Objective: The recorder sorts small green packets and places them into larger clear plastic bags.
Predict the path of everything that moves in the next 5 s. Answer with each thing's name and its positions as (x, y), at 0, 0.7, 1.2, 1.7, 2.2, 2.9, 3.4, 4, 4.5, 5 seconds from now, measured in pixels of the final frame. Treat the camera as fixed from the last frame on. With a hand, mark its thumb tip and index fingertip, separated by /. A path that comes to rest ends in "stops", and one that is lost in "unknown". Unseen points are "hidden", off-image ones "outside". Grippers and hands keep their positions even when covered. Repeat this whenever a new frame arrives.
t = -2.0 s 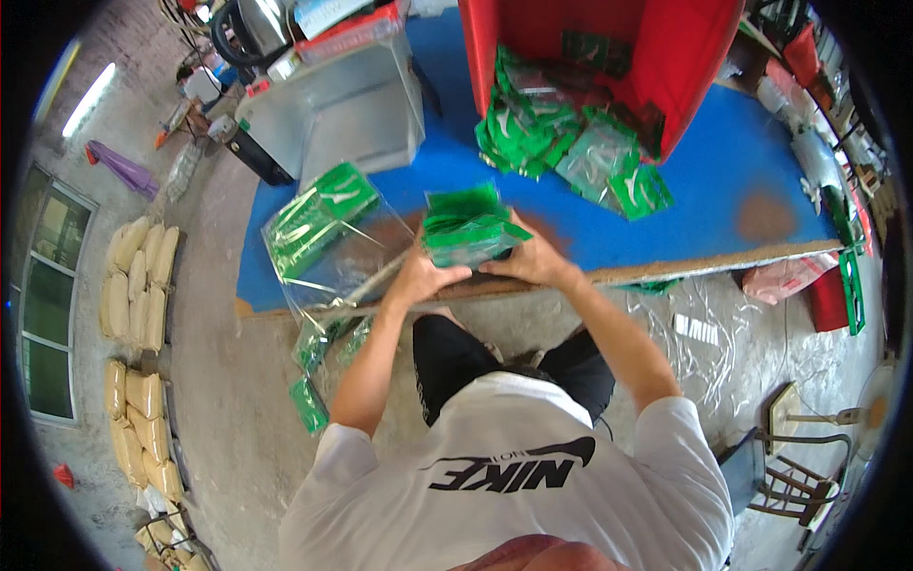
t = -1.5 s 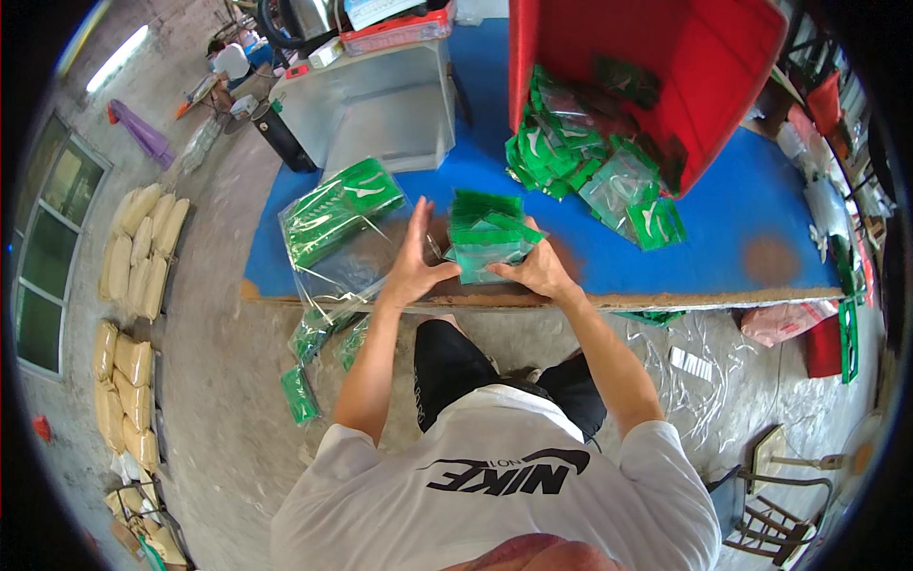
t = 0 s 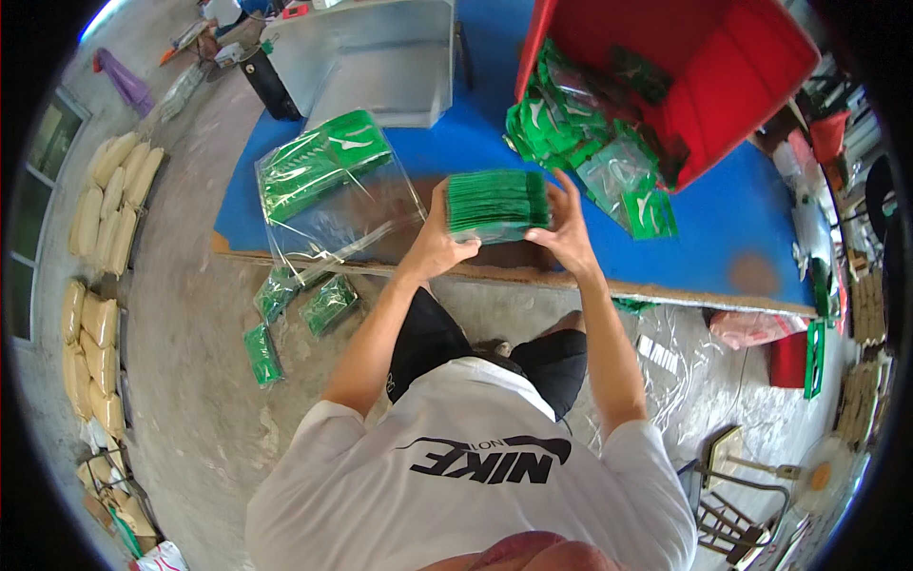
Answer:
stack of green packets: (496, 206) (514, 238) (486, 263) (506, 274) (482, 274) (492, 245) (444, 253) (471, 234) (470, 209) (468, 194)
large clear plastic bag of green packets: (337, 186) (337, 186) (337, 186) (337, 186) (336, 185) (380, 214) (420, 227) (464, 242) (463, 236) (460, 244)
left hand: (479, 242)/(458, 179) (504, 267)/(488, 184) (441, 234)/(448, 204) (466, 222)/(456, 191) (331, 211)/(337, 196) (427, 194)/(421, 187) (503, 210)/(502, 206) (495, 192)/(489, 153) (415, 198)/(412, 190) (439, 192)/(437, 175)
right hand: (531, 231)/(559, 173) (517, 269)/(520, 199) (482, 278)/(501, 234) (502, 260)/(504, 240) (494, 254)/(488, 244) (487, 221)/(493, 221) (442, 205)/(435, 210) (501, 202)/(476, 197) (472, 176)/(426, 186) (509, 193)/(513, 218)

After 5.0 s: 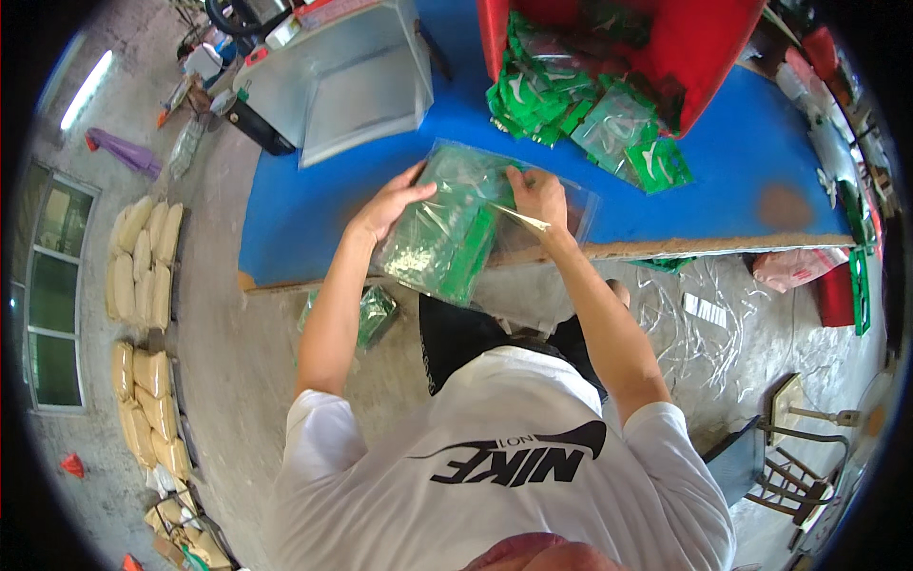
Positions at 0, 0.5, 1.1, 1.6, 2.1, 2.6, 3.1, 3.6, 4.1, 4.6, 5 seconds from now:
large clear plastic bag of green packets: (468, 228) (473, 227) (469, 222) (398, 213) (354, 203) stops
stack of green packets: hidden hidden hidden hidden hidden (512, 241) (478, 245) (462, 259) (510, 256) (465, 259) (478, 256)
left hand: (436, 182)/(436, 165) (435, 177)/(432, 168) (478, 233)/(463, 178) (385, 246)/(388, 187) (518, 297)/(523, 289) (527, 267)/(533, 258) (498, 270)/(500, 262) (466, 284)/(468, 273) (518, 285)/(521, 274) (467, 292)/(464, 276) (478, 292)/(478, 274)
right hand: (508, 167)/(520, 191) (501, 188)/(504, 202) (562, 257)/(547, 252) (567, 140)/(601, 105) (586, 236)/(611, 198) (555, 262)/(549, 263) (552, 274)/(551, 235) (559, 239)/(553, 214) (560, 276)/(546, 254) (505, 221)/(508, 214) (540, 143)/(564, 126)

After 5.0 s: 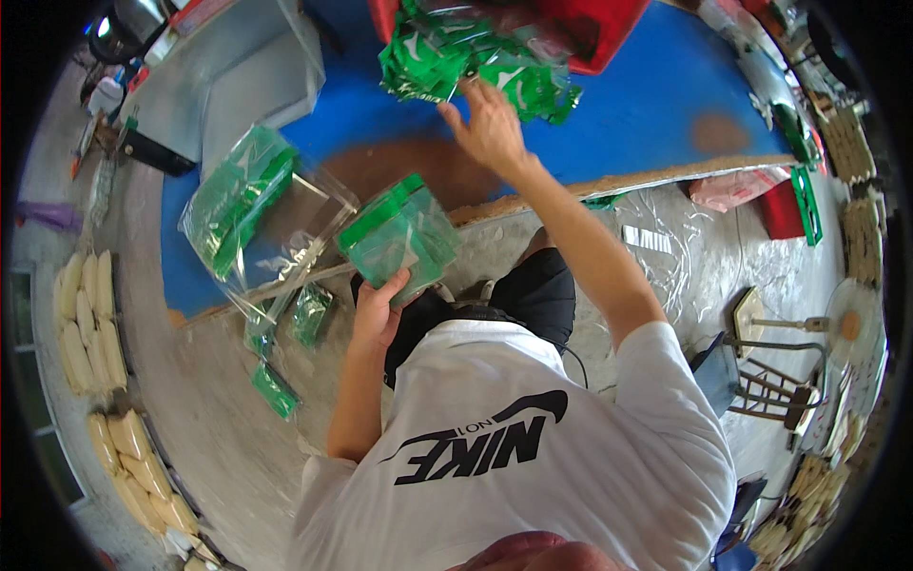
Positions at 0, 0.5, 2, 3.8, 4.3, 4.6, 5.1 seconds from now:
stack of green packets: (398, 237) (383, 251) (402, 258) (393, 254) (395, 256) (381, 259) (364, 257)
left hand: (406, 274)/(402, 255) (405, 283)/(419, 255) (402, 296)/(399, 267) (394, 293)/(387, 269) (399, 289)/(396, 266) (385, 297)/(383, 269) (375, 298)/(379, 271)
right hand: (440, 107)/(465, 85) (448, 213)/(449, 210) (519, 23)/(534, 7) (439, 176)/(454, 161) (472, 131)/(492, 115) (454, 228)/(442, 222) (420, 253)/(402, 232)

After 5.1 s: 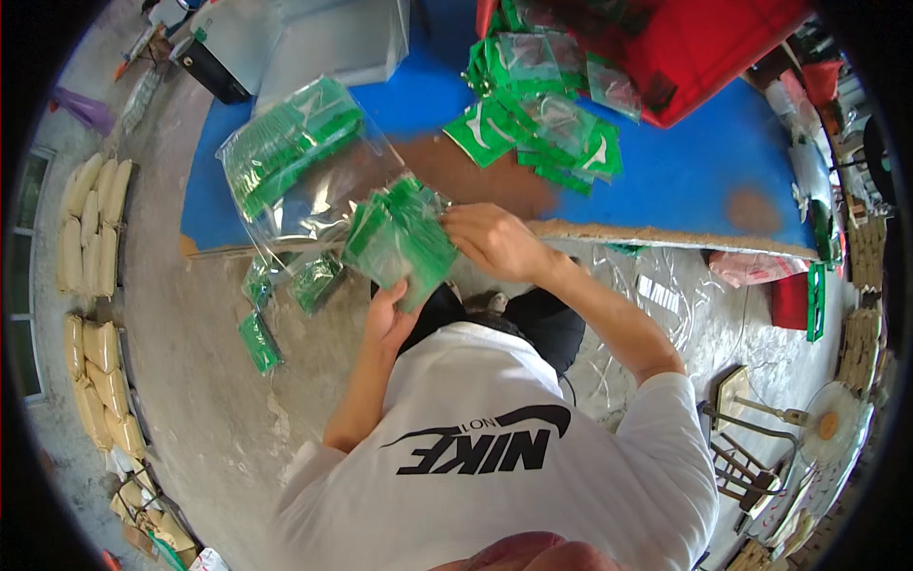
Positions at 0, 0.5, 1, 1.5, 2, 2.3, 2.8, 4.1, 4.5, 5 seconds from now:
stack of green packets: (399, 240) (384, 274) (414, 252) (382, 259) (390, 243) (411, 238) (408, 241) (424, 245) stops
left hand: (400, 283)/(407, 258) (380, 304)/(395, 273) (393, 289)/(408, 267) (374, 301)/(378, 272) (376, 292)/(385, 262) (393, 281)/(401, 259) (399, 275)/(407, 258) (400, 285)/(420, 264) (391, 278)/(405, 260) (398, 291)/(414, 267)
right hand: (457, 251)/(444, 226) (481, 242)/(490, 220) (499, 164)/(511, 132) (454, 221)/(447, 215) (449, 203)/(465, 196) (486, 142)/(510, 123) (454, 215)/(446, 202) (522, 154)/(542, 140) (479, 176)/(486, 177) (536, 96)/(534, 96)

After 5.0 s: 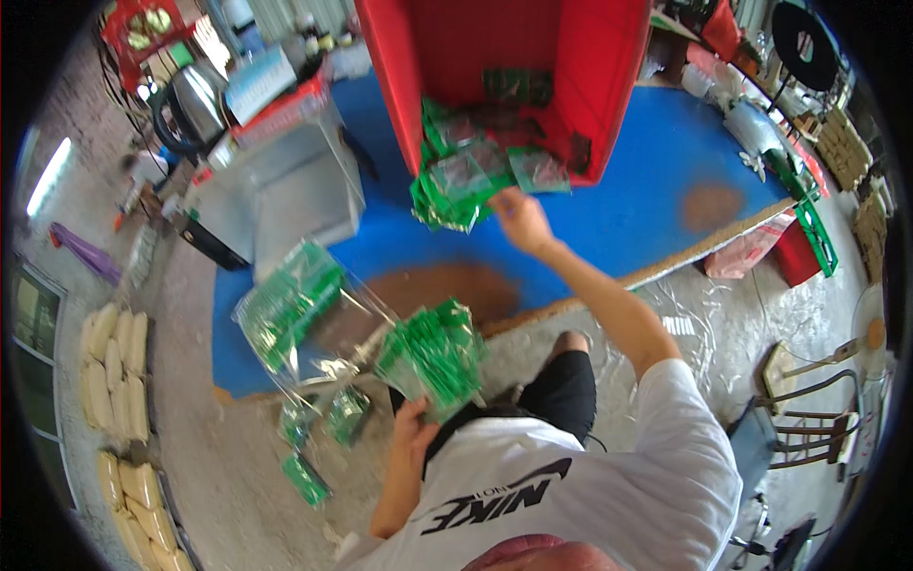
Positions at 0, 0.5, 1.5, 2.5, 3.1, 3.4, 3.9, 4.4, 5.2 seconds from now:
stack of green packets: (431, 357) (431, 358) (433, 347) (455, 281) (444, 259) (445, 265) (456, 278) stops
left hand: (419, 403)/(429, 380) (418, 401)/(430, 378) (418, 397)/(431, 375) (462, 318)/(426, 263) (457, 302)/(404, 236) (462, 304)/(413, 233) (467, 314)/(413, 255) (462, 305)/(448, 271) (468, 313)/(446, 275)
right hand: (493, 202)/(493, 202) (515, 230)/(534, 194) (505, 259)/(513, 238) (471, 325)/(479, 241) (452, 306)/(462, 235) (463, 306)/(467, 235) (467, 324)/(463, 260) (464, 317)/(462, 256) (467, 321)/(472, 263)

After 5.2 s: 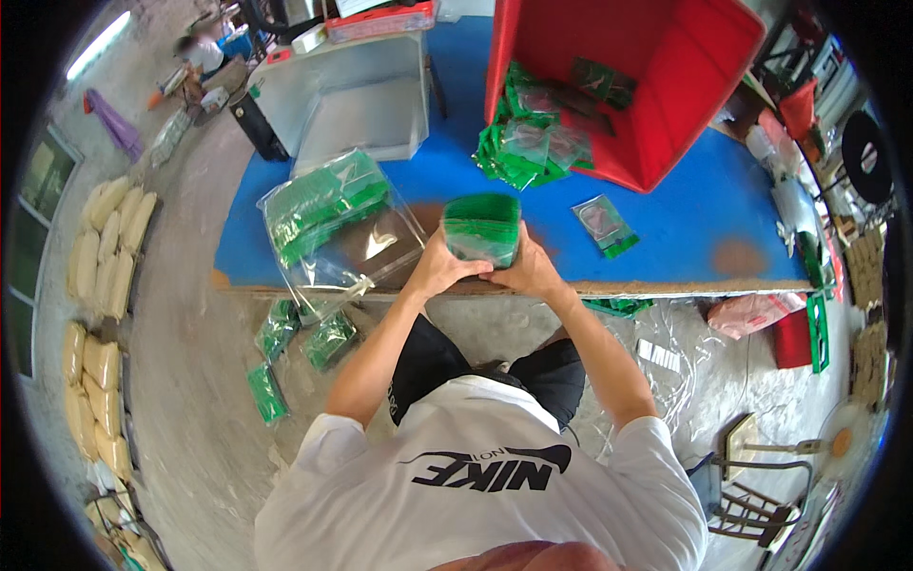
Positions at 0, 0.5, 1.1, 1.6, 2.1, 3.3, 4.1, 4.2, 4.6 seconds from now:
large clear plastic bag of green packets: (337, 223) (337, 223) (337, 223) (339, 218) (339, 215) (406, 235) (432, 242) stops
stack of green packets: (481, 230) (451, 292) (469, 308) (505, 232) (392, 250) (400, 215) hidden hidden hidden
left hand: (491, 265)/(480, 223) (443, 294)/(468, 255) (447, 316)/(409, 254) (332, 260)/(332, 247) (332, 231)/(333, 228) (343, 217)/(349, 197) (446, 253)/(442, 200) (429, 261)/(456, 214) (386, 321)/(343, 285)
right hand: (486, 274)/(506, 220) (500, 281)/(430, 322) (480, 332)/(503, 246) (502, 262)/(545, 213) (403, 241)/(402, 232) (427, 221)/(445, 212) (475, 304)/(466, 289) (465, 313)/(460, 300) (452, 327)/(448, 314)

